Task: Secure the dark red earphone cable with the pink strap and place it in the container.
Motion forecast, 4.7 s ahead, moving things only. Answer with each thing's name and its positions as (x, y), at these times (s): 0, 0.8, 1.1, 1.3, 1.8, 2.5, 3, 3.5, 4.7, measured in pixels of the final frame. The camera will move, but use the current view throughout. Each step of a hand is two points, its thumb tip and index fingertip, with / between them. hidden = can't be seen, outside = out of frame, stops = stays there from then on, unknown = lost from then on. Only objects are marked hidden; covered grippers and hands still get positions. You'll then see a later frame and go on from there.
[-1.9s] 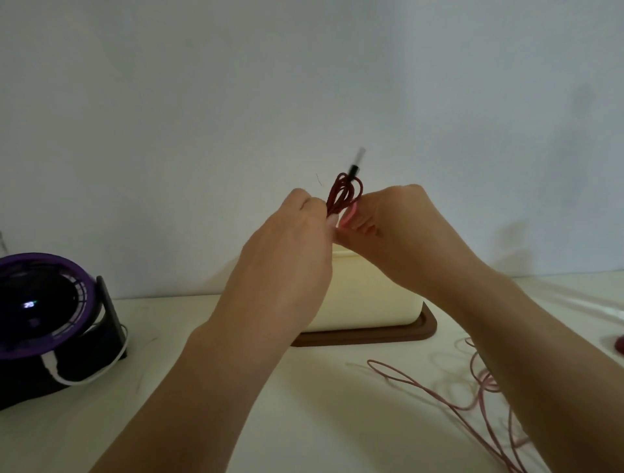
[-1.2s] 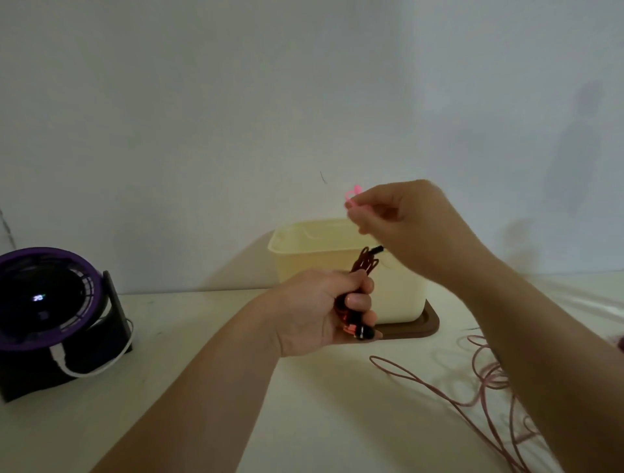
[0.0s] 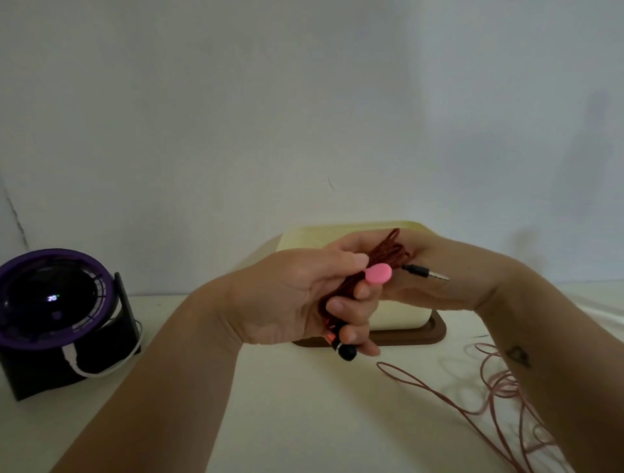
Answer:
dark red earphones: (361, 281) (321, 243) (329, 240) (319, 293) (376, 266) (378, 223) (342, 208) (342, 208) (352, 240)
pink silicone cable strap: (378, 274) (322, 259) (329, 254) (354, 257) (365, 267) (372, 237) (342, 214) (348, 217) (351, 259)
left hand: (377, 259)/(381, 286) (314, 234)/(316, 260) (320, 233)/(318, 249) (338, 239)/(335, 254) (364, 251)/(352, 269) (375, 221)/(385, 211) (336, 204)/(346, 212) (340, 208)/(358, 208) (367, 219)/(342, 220)
right hand: (352, 292)/(320, 271) (320, 274)/(316, 291) (329, 266)/(322, 282) (331, 247)/(326, 258) (352, 240)/(355, 252) (356, 227)/(370, 244) (347, 214)/(348, 228) (361, 220)/(341, 204) (357, 218)/(347, 236)

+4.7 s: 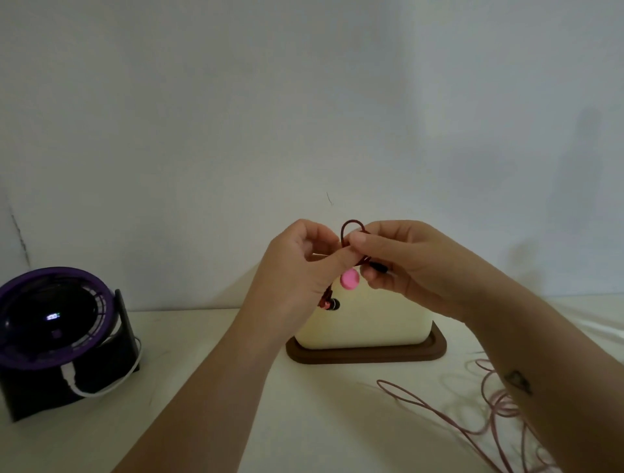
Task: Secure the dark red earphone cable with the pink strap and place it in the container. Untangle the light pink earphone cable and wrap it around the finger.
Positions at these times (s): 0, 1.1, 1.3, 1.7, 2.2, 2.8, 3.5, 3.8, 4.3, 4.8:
dark red earphones: (349, 259) (334, 254) (334, 261) (336, 258) (374, 266) hidden hidden hidden hidden hidden
pink silicone cable strap: (349, 278) (323, 272) (327, 275) (342, 269) hidden hidden hidden hidden hidden hidden
light pink earphones: (497, 412) (497, 412) (497, 412) (497, 412) (497, 412) outside outside hidden (404, 380) (490, 420)
left hand: (364, 239)/(339, 239) (331, 251)/(328, 252) (333, 247)/(333, 250) (318, 248)/(334, 239) (321, 282)/(326, 260) (448, 409)/(471, 387) (267, 247)/(300, 259) (174, 164)/(192, 161) (130, 240)/(153, 233) (222, 351)/(223, 358)
right hand: (354, 238)/(344, 255) (354, 253)/(346, 238) (352, 249)/(345, 249) (361, 243)/(362, 243) (380, 255)/(365, 257) (471, 394)/(471, 402) (563, 334)/(542, 362) (493, 317)/(505, 317) (525, 291)/(495, 290) (542, 297)/(537, 262)

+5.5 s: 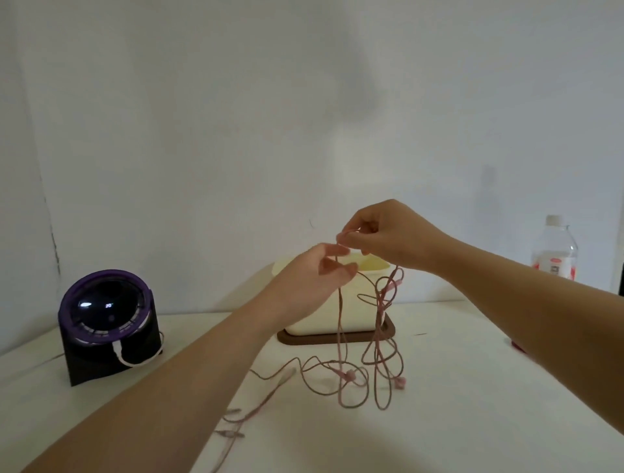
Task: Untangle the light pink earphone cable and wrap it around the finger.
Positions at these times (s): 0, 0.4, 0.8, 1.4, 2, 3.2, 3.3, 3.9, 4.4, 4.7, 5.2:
light pink earphones: (366, 336) (374, 267) (338, 291) (304, 299) (269, 341) (263, 279) (269, 289) (264, 310) (254, 331) (262, 337) (262, 352)
left hand: (358, 260)/(353, 254) (251, 241)/(264, 242) (212, 236)/(231, 258) (185, 268)/(207, 274) (183, 253)/(207, 254) (173, 219)/(207, 227) (156, 238)/(186, 241) (127, 258)/(153, 267) (158, 252)/(196, 256) (186, 230)/(227, 233) (224, 203)/(266, 207)
right hand: (336, 235)/(340, 242) (440, 214)/(424, 225) (426, 257)/(433, 270) (449, 246)/(429, 263) (412, 315)/(445, 328) (387, 287)/(382, 301) (417, 288)/(416, 286) (416, 298)/(418, 313) (425, 292)/(430, 319) (394, 265)/(395, 296) (264, 338)/(274, 329)

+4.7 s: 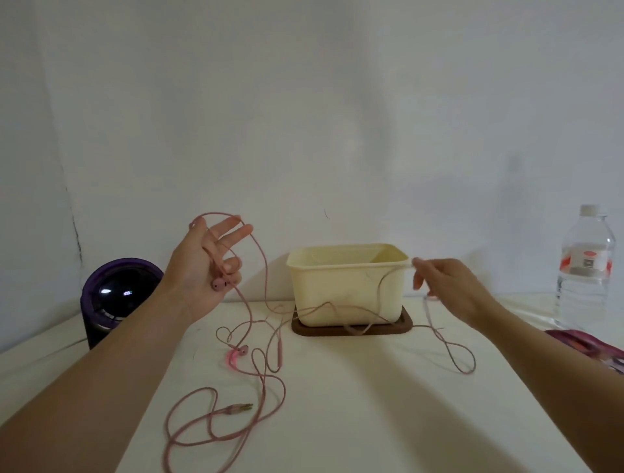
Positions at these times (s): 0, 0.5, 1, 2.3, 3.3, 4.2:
light pink earphones: (278, 327) (278, 342) (288, 329) (320, 309) (320, 373) (345, 339)
left hand: (202, 219)/(243, 222) (239, 190)/(282, 195) (210, 217)/(242, 212) (255, 230)/(253, 219) (268, 297)/(278, 306) (314, 221)/(329, 220)
right hand: (415, 256)/(415, 289) (280, 328)/(290, 320) (394, 236)/(382, 245) (444, 212)/(442, 214) (452, 209)/(440, 220) (369, 228)/(377, 251)

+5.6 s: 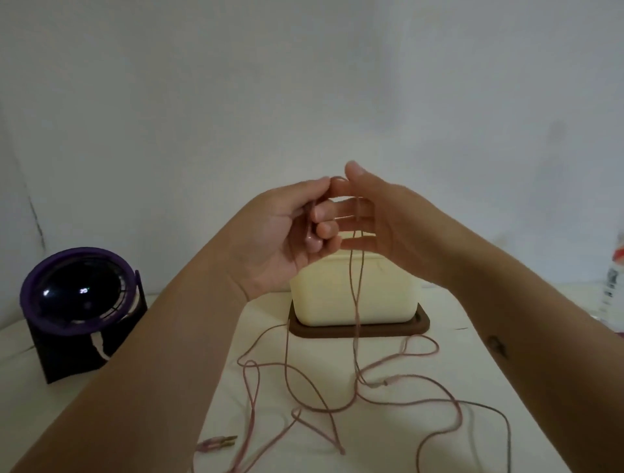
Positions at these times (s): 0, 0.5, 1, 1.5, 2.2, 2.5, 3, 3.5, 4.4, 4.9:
light pink earphones: (355, 361) (360, 317) (360, 318) (356, 337) (362, 349) (366, 344) (359, 337) (354, 348) (353, 327) (364, 321)
left hand: (331, 178)/(345, 192) (345, 196)/(364, 210) (346, 199)/(383, 208) (283, 188)/(313, 185) (309, 225)/(331, 222) (329, 238)/(354, 238) (350, 237)/(382, 252) (290, 195)/(320, 191) (326, 224)/(346, 223) (349, 228)/(366, 241)
right hand: (341, 173)/(312, 202) (365, 175)/(358, 194) (350, 213)/(354, 234) (308, 254)/(307, 280) (317, 272)/(311, 290) (334, 203)/(336, 232) (344, 185)/(346, 213) (312, 262)/(310, 282) (336, 233)/(336, 226) (342, 241)/(340, 246)

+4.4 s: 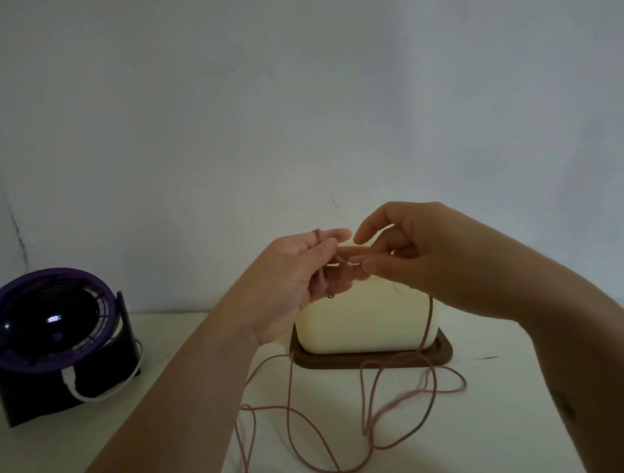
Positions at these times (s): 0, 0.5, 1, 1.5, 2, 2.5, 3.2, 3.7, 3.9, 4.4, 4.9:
light pink earphones: (371, 375) (385, 370) (382, 350) (344, 257) (318, 268) (341, 291) (327, 269) (334, 308) (326, 317) (328, 252) (358, 253)
left hand: (334, 243)/(358, 241) (363, 248)/(384, 264) (371, 253)/(405, 274) (328, 207)/(375, 205) (314, 233)/(347, 241) (342, 253)/(382, 272) (321, 236)/(353, 241) (344, 273)/(367, 299) (342, 289)/(362, 315) (318, 229)/(361, 222) (346, 226)/(387, 221)
right hand: (348, 258)/(348, 248) (356, 267)/(353, 275) (356, 236)/(357, 238) (337, 258)/(343, 291) (343, 238)/(340, 261) (346, 229)/(333, 252) (337, 290)/(336, 309) (341, 268)/(348, 271) (336, 282)/(343, 279) (341, 251)/(356, 296) (349, 269)/(359, 295)

